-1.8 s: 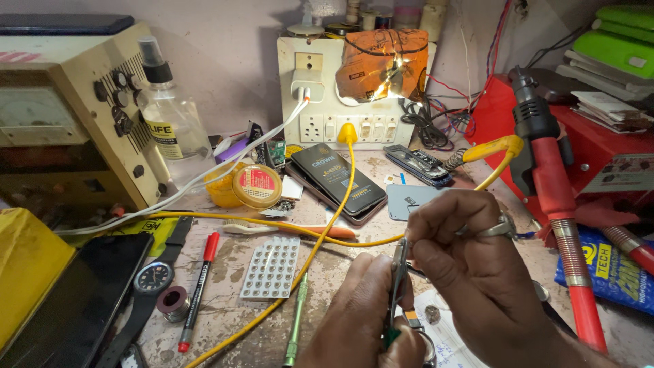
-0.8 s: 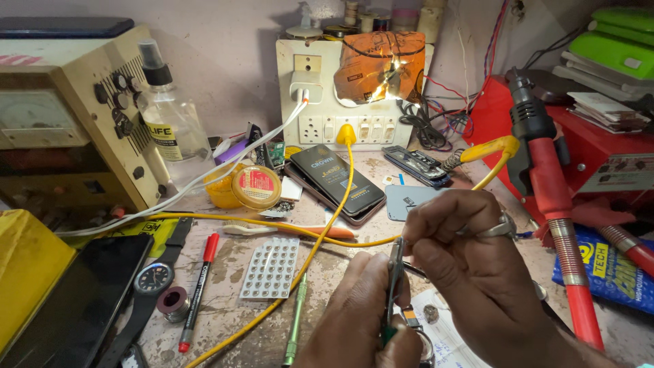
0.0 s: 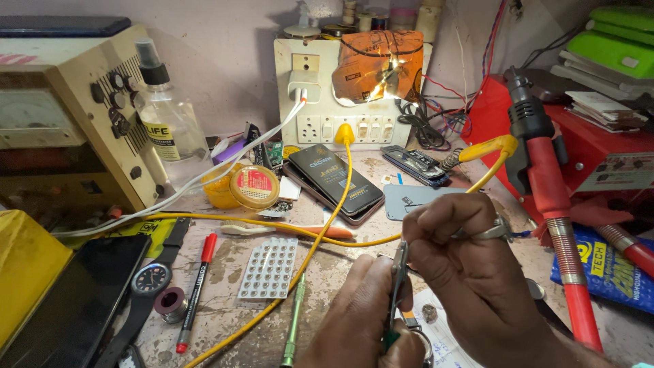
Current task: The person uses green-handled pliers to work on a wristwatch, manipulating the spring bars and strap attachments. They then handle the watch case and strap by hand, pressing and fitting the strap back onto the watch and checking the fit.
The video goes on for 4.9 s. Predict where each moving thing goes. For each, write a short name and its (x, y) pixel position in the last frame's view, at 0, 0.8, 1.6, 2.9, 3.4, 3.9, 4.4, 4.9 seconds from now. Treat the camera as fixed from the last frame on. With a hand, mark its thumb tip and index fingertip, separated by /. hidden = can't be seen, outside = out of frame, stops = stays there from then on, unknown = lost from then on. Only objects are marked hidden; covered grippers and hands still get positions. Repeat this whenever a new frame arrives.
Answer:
green-handled pliers: (395, 291) (397, 292) (398, 292) (324, 214) (284, 199) (365, 232) (553, 255) (557, 227)
left hand: (399, 328)/(395, 282) (396, 330)/(398, 294) (399, 335)/(399, 294) (305, 200)/(316, 226) (271, 195)/(279, 206) (330, 231)/(337, 239) (381, 275)/(386, 260) (358, 307)/(366, 295)
right hand: (421, 254)/(429, 229) (422, 255)/(434, 234) (421, 250)/(422, 242) (395, 291)/(386, 287) unknown

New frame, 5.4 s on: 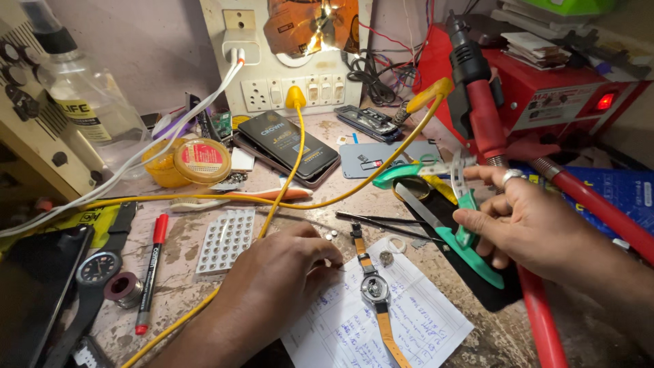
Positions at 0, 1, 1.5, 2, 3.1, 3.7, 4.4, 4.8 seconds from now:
green-handled pliers: (453, 179) (433, 189) stops
wristwatch with tan strap: (374, 289) (377, 286) (402, 279) (377, 277) (385, 285) (397, 287) (351, 264) (351, 269)
left hand: (331, 275)/(340, 260) (364, 309)/(358, 285) (366, 269)/(359, 247) (384, 289)/(387, 265) (397, 316)/(406, 268) (389, 297)/(406, 260) (344, 271)/(363, 265) (348, 271)/(365, 276)
right hand: (455, 219)/(464, 185) (382, 290)/(387, 279) (395, 271)/(385, 252) (396, 282)/(380, 269) (401, 295)/(397, 282) (408, 284)/(400, 275) (379, 258)/(374, 247) (378, 281)/(362, 266)

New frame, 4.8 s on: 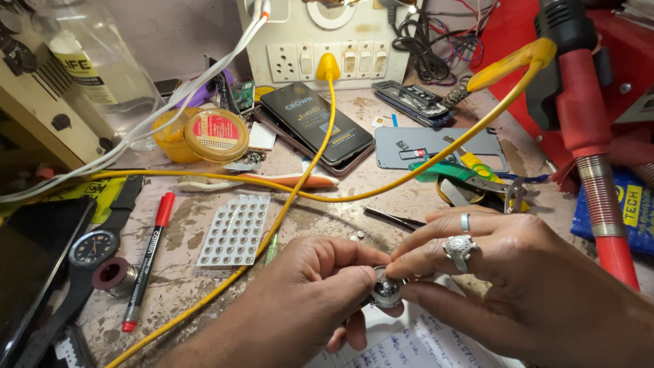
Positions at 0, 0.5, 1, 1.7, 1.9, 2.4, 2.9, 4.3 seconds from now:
wristwatch with tan strap: (385, 287) (393, 306) (393, 316) (388, 305) (388, 306) (388, 309) (388, 309) (337, 188)
left hand: (377, 278)/(397, 285) (388, 301)/(414, 305) (388, 308)/(414, 324) (377, 302)/(402, 310) (382, 304)/(407, 312) (378, 307)/(409, 314) (376, 304)/(409, 310) (308, 180)/(333, 173)
right hand: (415, 300)/(397, 279) (418, 317)/(400, 294) (420, 328)/(396, 308) (419, 314)/(393, 292) (418, 312)/(392, 297) (413, 311)/(396, 299) (415, 309)/(394, 297) (392, 274)/(378, 255)

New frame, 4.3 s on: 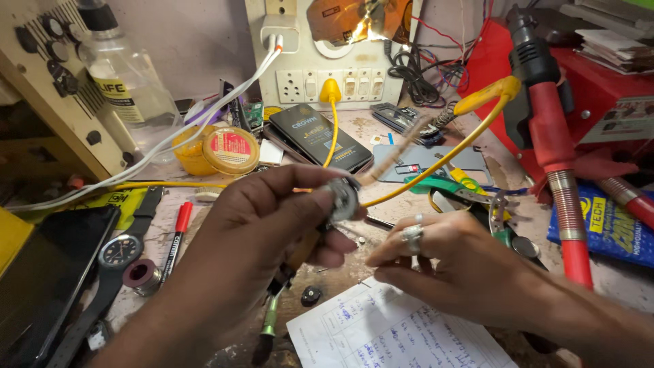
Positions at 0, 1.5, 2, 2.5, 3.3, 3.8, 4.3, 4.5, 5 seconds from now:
wristwatch with tan strap: (342, 199) (345, 214) (354, 219) (357, 222) (358, 225) (363, 229) stops
thin metal watch pin: hidden (380, 221) (376, 233) (374, 236) (374, 238) hidden hidden hidden hidden
left hand: (317, 193)/(338, 187) (334, 209)/(356, 189) (341, 212)/(364, 192) (343, 216)/(365, 197) (344, 218)/(366, 202) (350, 223)/(371, 205) (349, 222)/(369, 206) (348, 222)/(369, 206) (352, 228)/(363, 194)
right hand: (390, 278)/(377, 262) (406, 236)/(404, 227) (396, 242)/(394, 235) (394, 245)/(390, 237) (392, 249)/(389, 242) (390, 249)/(390, 241) (390, 248)/(391, 241) (390, 251)/(390, 243) (381, 256)/(387, 230)

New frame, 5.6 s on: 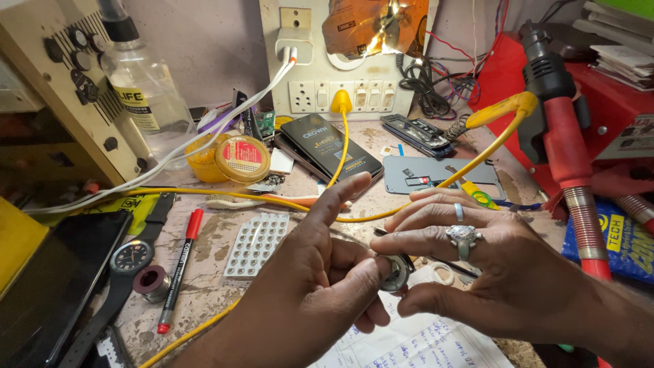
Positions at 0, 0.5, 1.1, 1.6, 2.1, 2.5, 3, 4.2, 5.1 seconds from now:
wristwatch with tan strap: (392, 272) (376, 238) (378, 241) (379, 242) (380, 243) (412, 278) (413, 331) (414, 358) (417, 358)
white plastic watch spacer ring: (442, 274) (442, 274) (442, 274) (442, 274) (442, 274) (442, 274) hidden (445, 273) (431, 287)
left hand: (381, 269)/(364, 187) (361, 236)/(380, 207) (365, 234)/(388, 216) (368, 236)/(388, 217) (368, 237)/(389, 218) (397, 280)/(383, 182) (395, 328)/(400, 246) (409, 352)/(413, 285) (410, 351)/(414, 286)
right hand: (404, 320)/(380, 246) (399, 279)/(408, 256) (398, 273)/(407, 254) (401, 273)/(412, 257) (397, 271)/(409, 251) (424, 316)/(405, 232) (436, 354)/(405, 313) (452, 283)/(438, 262) (437, 279)/(427, 281)

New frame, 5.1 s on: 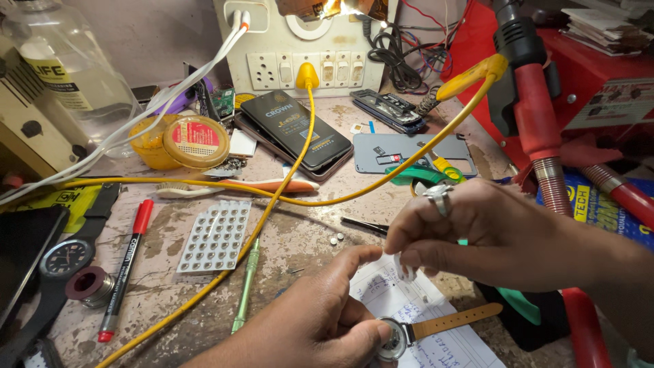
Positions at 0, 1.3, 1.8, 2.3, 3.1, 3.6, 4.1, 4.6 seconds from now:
wristwatch with tan strap: (391, 338) (392, 336) (392, 326) (371, 285) (363, 256) (363, 252) stops
white plastic watch spacer ring: (405, 267) (417, 230) (376, 271) hidden hidden hidden hidden hidden
left hand: (384, 332)/(388, 266) (384, 332)/(368, 245) (382, 319)/(353, 235) (362, 274)/(335, 211) (354, 247)/(346, 189) (358, 247)/(375, 230) (356, 239)/(374, 229) (357, 242)/(375, 228)
right hand: (409, 258)/(400, 260) (415, 223)/(397, 221) (393, 291)/(371, 255) (397, 351)/(375, 282) (390, 297)/(387, 276) (387, 292)/(387, 266) (381, 286)/(385, 259) (384, 282)/(384, 253)

